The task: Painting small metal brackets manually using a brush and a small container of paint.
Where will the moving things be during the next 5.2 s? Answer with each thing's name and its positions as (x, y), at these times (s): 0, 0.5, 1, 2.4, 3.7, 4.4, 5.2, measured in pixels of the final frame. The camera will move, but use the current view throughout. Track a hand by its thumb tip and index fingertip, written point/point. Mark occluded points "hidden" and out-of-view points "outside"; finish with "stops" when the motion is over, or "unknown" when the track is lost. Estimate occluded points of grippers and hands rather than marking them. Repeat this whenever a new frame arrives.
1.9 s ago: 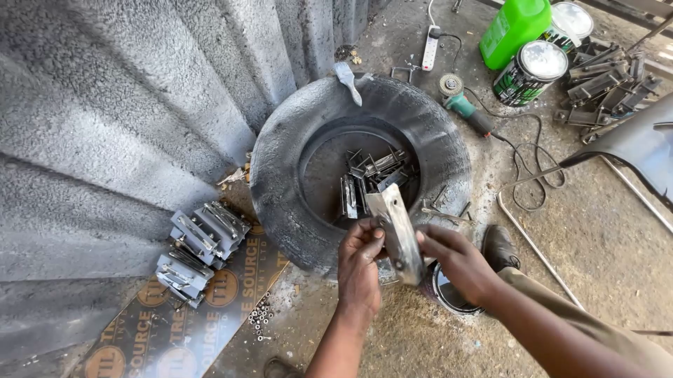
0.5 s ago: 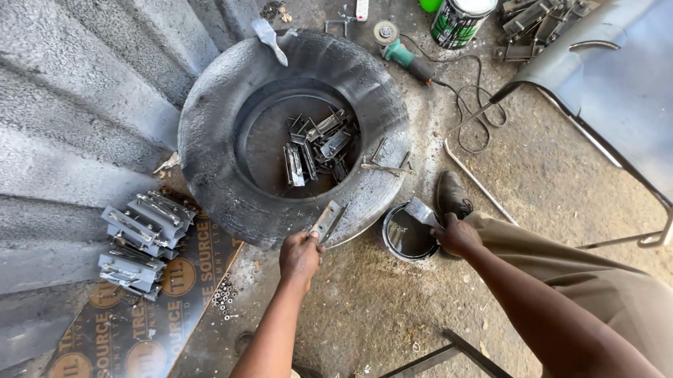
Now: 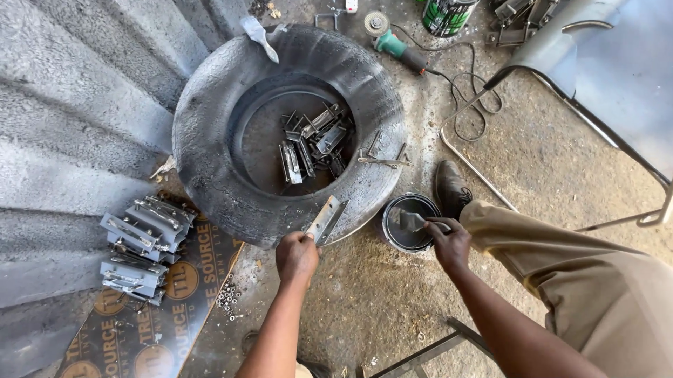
metal angle bracket with holes: (326, 220) (327, 218) (321, 220) (330, 231) (330, 240) (326, 236) (328, 233)
paintbrush with dark grey handle: (417, 223) (408, 221) (411, 227) (358, 219) (368, 210) (344, 254) (356, 250)
left hand: (308, 239)/(316, 245) (312, 238)/(317, 244) (303, 242)/(310, 246) (310, 255)/(310, 257) (315, 267)/(309, 264) (310, 268)/(310, 268) (312, 266)/(314, 268)
right hand: (418, 226)/(423, 221) (402, 223)/(404, 222) (420, 222)/(423, 224) (355, 218)/(355, 225) (369, 206)/(369, 213) (354, 240)/(355, 251) (359, 252)/(362, 262)

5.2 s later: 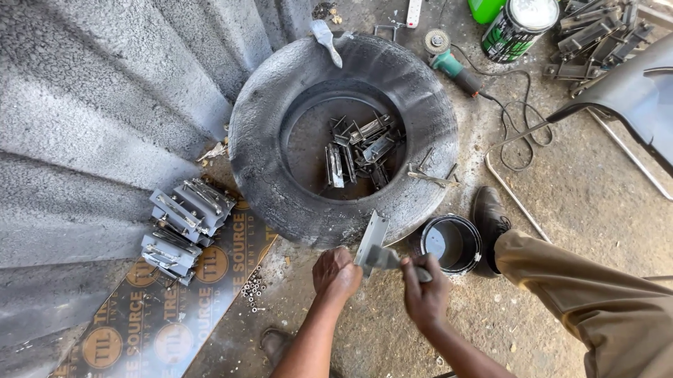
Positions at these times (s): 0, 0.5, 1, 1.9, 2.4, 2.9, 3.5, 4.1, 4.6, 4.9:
paintbrush with dark grey handle: (400, 264) (392, 284) (401, 227) (394, 208) (401, 219) (406, 210) (418, 221) (449, 251) (447, 243) (459, 242)
left hand: (350, 272)/(354, 274) (354, 268)/(356, 272) (344, 264)/(340, 266) (337, 266)/(342, 271) (342, 264)/(345, 270) (341, 264)/(343, 270) (351, 274)/(353, 275) (350, 274)/(355, 278) (350, 269)/(344, 270) (356, 274)/(352, 280)
right hand: (403, 266)/(404, 276) (404, 278)/(406, 292) (409, 228)/(410, 229) (400, 209)/(402, 214) (412, 212)/(412, 222) (413, 204)/(415, 215) (426, 218)/(430, 227) (445, 248)/(448, 248) (453, 243)/(458, 245) (481, 231)/(469, 245)

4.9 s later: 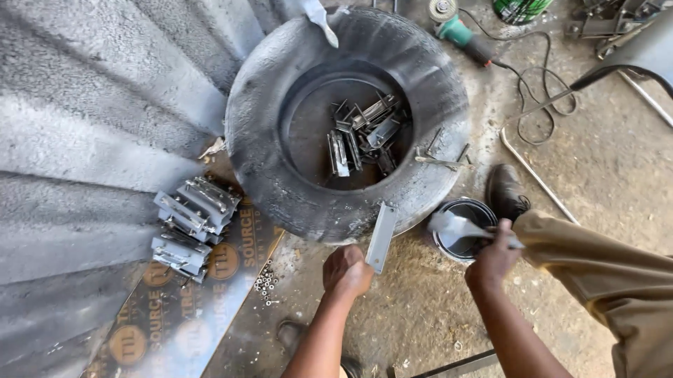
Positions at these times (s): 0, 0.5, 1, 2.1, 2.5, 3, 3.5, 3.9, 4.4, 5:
metal angle bracket with holes: (381, 237) (380, 241) (380, 240) (380, 241) (378, 241) (372, 225) (361, 215) stops
paintbrush with dark grey handle: (473, 231) (404, 277) (399, 274) (413, 229) (412, 219) (437, 210) (469, 233) (464, 230) (422, 214) (383, 230)
left hand: (364, 270)/(361, 276) (365, 275)/(359, 276) (359, 272)/(362, 272) (362, 269)/(359, 271) (360, 270)/(359, 272) (356, 249)/(365, 257) (341, 239)/(347, 246) stops
right hand: (496, 219)/(484, 234) (413, 255)/(411, 273) (403, 261)/(404, 277) (413, 207)/(415, 225) (411, 205)/(414, 224) (460, 193)/(451, 207) (462, 234)/(469, 230) (462, 232)/(467, 229) (436, 205)/(427, 211) (394, 224)/(389, 235)

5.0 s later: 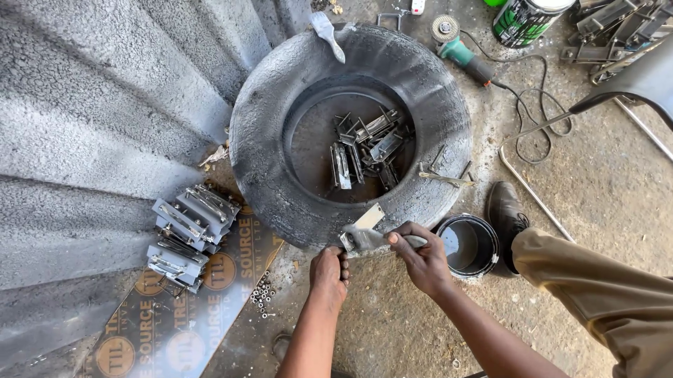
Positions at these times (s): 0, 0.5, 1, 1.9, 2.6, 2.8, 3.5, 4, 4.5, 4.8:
metal angle bracket with holes: (363, 226) (363, 224) (358, 230) (358, 228) (357, 228) (357, 229) (355, 230) (360, 229) (349, 236) (351, 240)
paintbrush with dark grey handle: (384, 240) (380, 235) (401, 209) (402, 204) (406, 204) (395, 212) (387, 210) (434, 209) (463, 250) (459, 251)
left hand: (338, 250)/(345, 255) (337, 251)/(345, 257) (339, 253)/(345, 259) (335, 253)/(341, 257) (336, 255)/(339, 258) (337, 255)/(339, 257) (335, 252)/(342, 255) (340, 253)/(342, 257) (319, 251)/(338, 261) (322, 257)/(338, 262)
right hand: (395, 234)/(390, 245) (396, 220)/(390, 228) (419, 199)/(410, 208) (411, 200)/(410, 204) (421, 191)/(419, 203) (396, 212)/(399, 225) (405, 201)/(403, 213) (472, 207)/(462, 213) (464, 241)/(463, 252) (457, 241)/(459, 250)

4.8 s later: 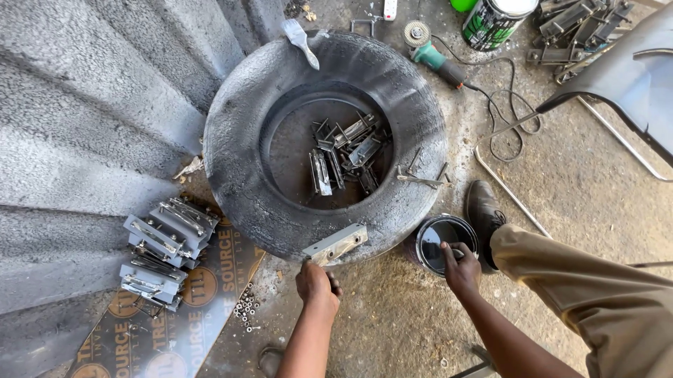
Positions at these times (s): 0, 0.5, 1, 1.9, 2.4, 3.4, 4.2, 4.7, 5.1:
paintbrush with dark grey handle: (443, 251) (443, 244) (452, 243) (359, 241) (363, 247) (393, 231) (362, 238) (361, 231) (381, 226)
left hand: (306, 264)/(323, 268) (316, 259)/(321, 261) (315, 255)/(320, 257) (317, 255)/(324, 256) (316, 257)/(324, 259) (313, 261)/(319, 267) stops
right hand: (441, 241)/(443, 250) (445, 241)/(448, 248) (466, 234)/(470, 243) (385, 219)/(381, 232) (387, 228)/(382, 239) (406, 218)/(404, 233) (376, 220)/(379, 233) (377, 216)/(382, 231) (394, 216)/(391, 233)

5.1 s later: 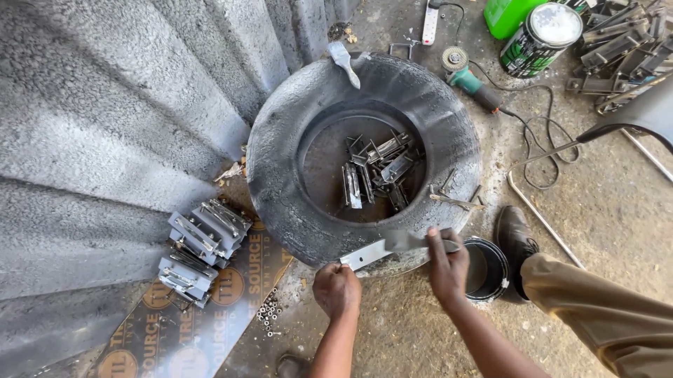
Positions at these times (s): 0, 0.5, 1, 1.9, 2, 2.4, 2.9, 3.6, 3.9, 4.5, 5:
metal angle bracket with holes: (366, 254) (371, 255) (368, 253) (370, 252) (370, 251) (369, 252) (371, 251) (371, 249) (377, 246) (384, 235) (390, 236)
paintbrush with dark grey handle: (419, 243) (476, 259) (493, 256) (494, 254) (495, 254) (486, 250) (486, 250) (486, 250) (486, 250) hidden hidden
square metal U-bolt: (457, 194) (457, 194) (457, 194) (457, 194) (457, 194) (457, 194) (453, 194) (454, 193) (440, 186) (410, 234) (407, 243)
left hand: (343, 277)/(347, 279) (341, 269)/(353, 275) (341, 270)/(353, 277) (346, 264)/(355, 269) (346, 265)/(355, 271) (352, 260)/(360, 268) (355, 260)/(361, 269) (354, 262)/(362, 266) (359, 249)/(365, 256) (355, 234)/(364, 244) (364, 235)/(373, 242)
right hand: (425, 234)/(422, 251) (506, 253)/(497, 264) (517, 263)/(516, 268) (524, 262)/(519, 273) (529, 260)/(519, 273) (477, 226)/(482, 235) (453, 208)/(458, 198) (451, 199)/(452, 200) (455, 203)/(451, 204) (435, 246)/(428, 243) (427, 248)/(425, 246)

